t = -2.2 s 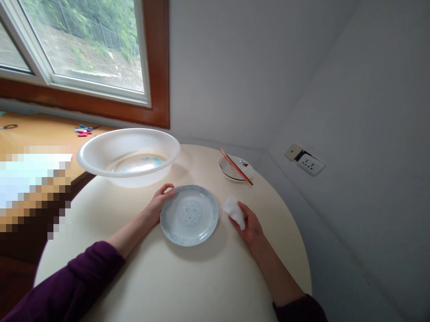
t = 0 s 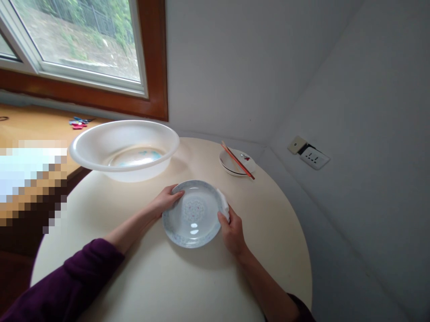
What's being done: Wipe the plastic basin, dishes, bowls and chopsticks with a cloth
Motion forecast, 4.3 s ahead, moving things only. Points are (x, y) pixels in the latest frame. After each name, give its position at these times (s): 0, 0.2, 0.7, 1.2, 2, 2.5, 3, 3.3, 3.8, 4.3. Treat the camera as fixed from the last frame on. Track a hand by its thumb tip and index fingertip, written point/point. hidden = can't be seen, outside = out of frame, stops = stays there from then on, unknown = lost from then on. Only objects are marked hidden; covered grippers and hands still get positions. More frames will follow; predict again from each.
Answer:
blue patterned plate: (193, 213) (194, 213) (198, 224) (198, 229) (198, 230) (198, 230) (199, 229) (199, 227) stops
white wiping cloth: (224, 205) (224, 204) (226, 200) (227, 204) (228, 204) (228, 204) (227, 203) (228, 199) (198, 222) (200, 221)
left hand: (188, 193)/(187, 192) (188, 194)/(188, 192) (186, 204)/(192, 198) (185, 212)/(192, 203) (186, 213)/(195, 202) (186, 212)/(195, 202) (186, 211)/(194, 202) (188, 206)/(194, 200) (188, 202)/(194, 200) (189, 201)/(194, 201)
right hand: (218, 212)/(216, 197) (219, 211)/(215, 199) (220, 209)/(218, 206) (216, 210)/(215, 207) (217, 211)/(215, 208) (216, 211)/(215, 208) (218, 207)/(216, 206) (226, 201)/(221, 203) (195, 237)/(194, 210) (210, 220)/(203, 220)

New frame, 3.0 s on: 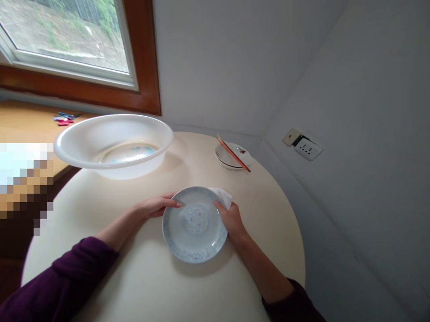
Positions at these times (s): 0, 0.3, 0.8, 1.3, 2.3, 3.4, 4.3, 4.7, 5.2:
white wiping cloth: (223, 197) (224, 192) (194, 216) (196, 215) (197, 216) (193, 246) (201, 203) (198, 223) (187, 223)
left hand: (183, 206)/(190, 197) (184, 202)/(190, 195) (184, 197)/(190, 195) (185, 197)/(190, 196) (185, 197)/(189, 197) (184, 193)/(192, 194) (186, 194)/(194, 194) (186, 194)/(194, 196) (181, 185)/(191, 205)
right hand: (214, 201)/(213, 200) (223, 195)/(217, 197) (191, 232)/(190, 205) (207, 214)/(200, 215) (213, 219)/(203, 221) (202, 236)/(202, 250) (206, 205)/(207, 210) (204, 202)/(204, 214) (183, 229)/(183, 225)

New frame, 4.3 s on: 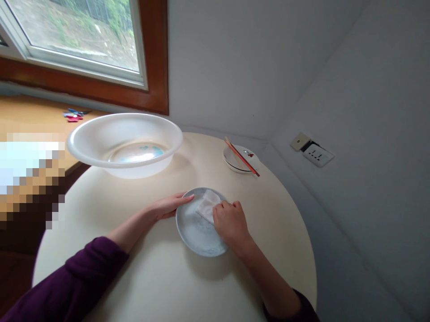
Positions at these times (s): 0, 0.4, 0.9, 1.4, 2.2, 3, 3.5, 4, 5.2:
white wiping cloth: (209, 206) (208, 227) (196, 226) (193, 206) (211, 225) (206, 232) (198, 204) (201, 200) (204, 235)
left hand: (195, 197)/(202, 197) (196, 197)/(202, 198) (190, 187)/(200, 208) (191, 191)/(192, 201) (193, 193)/(202, 199) (194, 192)/(202, 198) (192, 190)/(192, 203) (194, 192)/(202, 196) (191, 189)/(193, 188)
right hand: (215, 209)/(215, 214) (214, 205)/(214, 218) (192, 232)/(192, 228) (189, 206)/(189, 203) (209, 235)/(210, 221) (208, 244)/(205, 229) (180, 216)/(183, 214) (200, 203)/(202, 199) (211, 248)/(203, 243)

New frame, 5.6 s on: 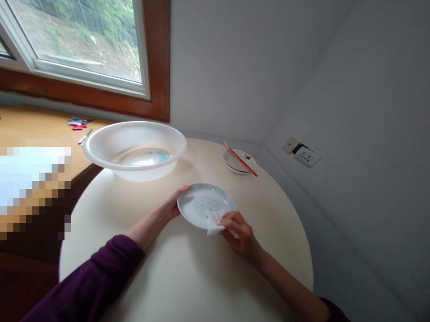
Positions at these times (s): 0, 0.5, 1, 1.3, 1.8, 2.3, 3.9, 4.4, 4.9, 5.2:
blue patterned plate: (207, 207) (205, 193) (204, 199) (202, 208) (212, 201) (207, 224) (209, 207) (207, 212) (210, 213) (207, 211)
white wiping cloth: (215, 223) (200, 206) (210, 213) (212, 226) (208, 217) (228, 237) hidden hidden hidden hidden
left hand: (192, 187)/(198, 191) (191, 184)/(198, 185) (187, 180)/(198, 182) (189, 182)/(201, 192) (193, 192)/(200, 192) (195, 201)/(199, 200) (199, 187)/(193, 179) (199, 189)/(196, 193) (200, 190)/(197, 194) (198, 187)/(195, 191)
right hand: (222, 230)/(217, 230) (204, 213)/(204, 216) (216, 222)/(215, 222) (220, 234)/(218, 231) (213, 227)/(216, 231) (242, 237)/(236, 239) (208, 195)/(194, 202) (215, 215)/(205, 216) unknown

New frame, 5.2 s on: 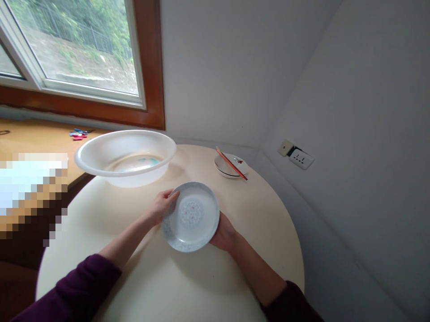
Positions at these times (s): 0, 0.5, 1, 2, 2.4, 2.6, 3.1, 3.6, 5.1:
blue patterned plate: (191, 216) (190, 200) (193, 183) (192, 178) (191, 169) (191, 166) (191, 164) (190, 160) (190, 160)
white wiping cloth: hidden (221, 205) (226, 199) (189, 213) (193, 197) (194, 192) (195, 187) (192, 188) (187, 191)
left hand: (183, 192)/(183, 196) (177, 187)/(178, 189) (179, 181)/(179, 181) (183, 179)/(181, 175) (190, 180)/(186, 173) (189, 175)/(186, 171) (188, 171)/(186, 164) (179, 182)/(178, 173) (143, 175)/(133, 159)
right hand: (207, 205)/(193, 212) (221, 198)/(218, 196) (232, 195)/(231, 192) (195, 206)/(191, 208) (197, 189)/(194, 192) (198, 185)/(195, 188) (199, 180)/(195, 182) (197, 182)/(193, 181) (194, 183)/(191, 186)

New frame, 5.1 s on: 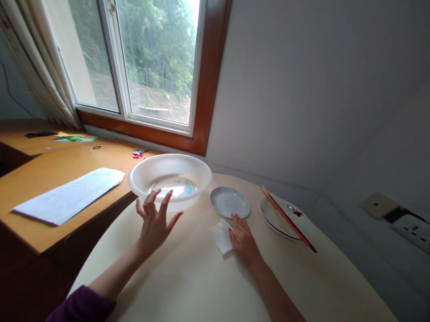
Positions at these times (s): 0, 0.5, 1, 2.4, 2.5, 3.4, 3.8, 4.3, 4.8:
white wiping cloth: (221, 237) (220, 228) (219, 228) (223, 233) (223, 232) (216, 223) stops
bunch of chopsticks: (288, 219) (288, 219) (288, 219) (300, 192) (323, 189) (261, 200) (259, 202) (260, 201) (255, 202)
left hand: (179, 210)/(173, 193) (174, 201)/(174, 186) (213, 237)/(213, 215) (222, 237)/(223, 239) (223, 235)/(222, 238) (219, 227)/(218, 231) stops
right hand: (231, 230)/(226, 230) (229, 222)/(225, 216) (228, 230)/(221, 219) (293, 192)/(287, 197) (304, 180)/(297, 192) (249, 191)/(256, 204) (248, 191)/(255, 203) (250, 189)/(256, 203) (245, 192)/(251, 204)

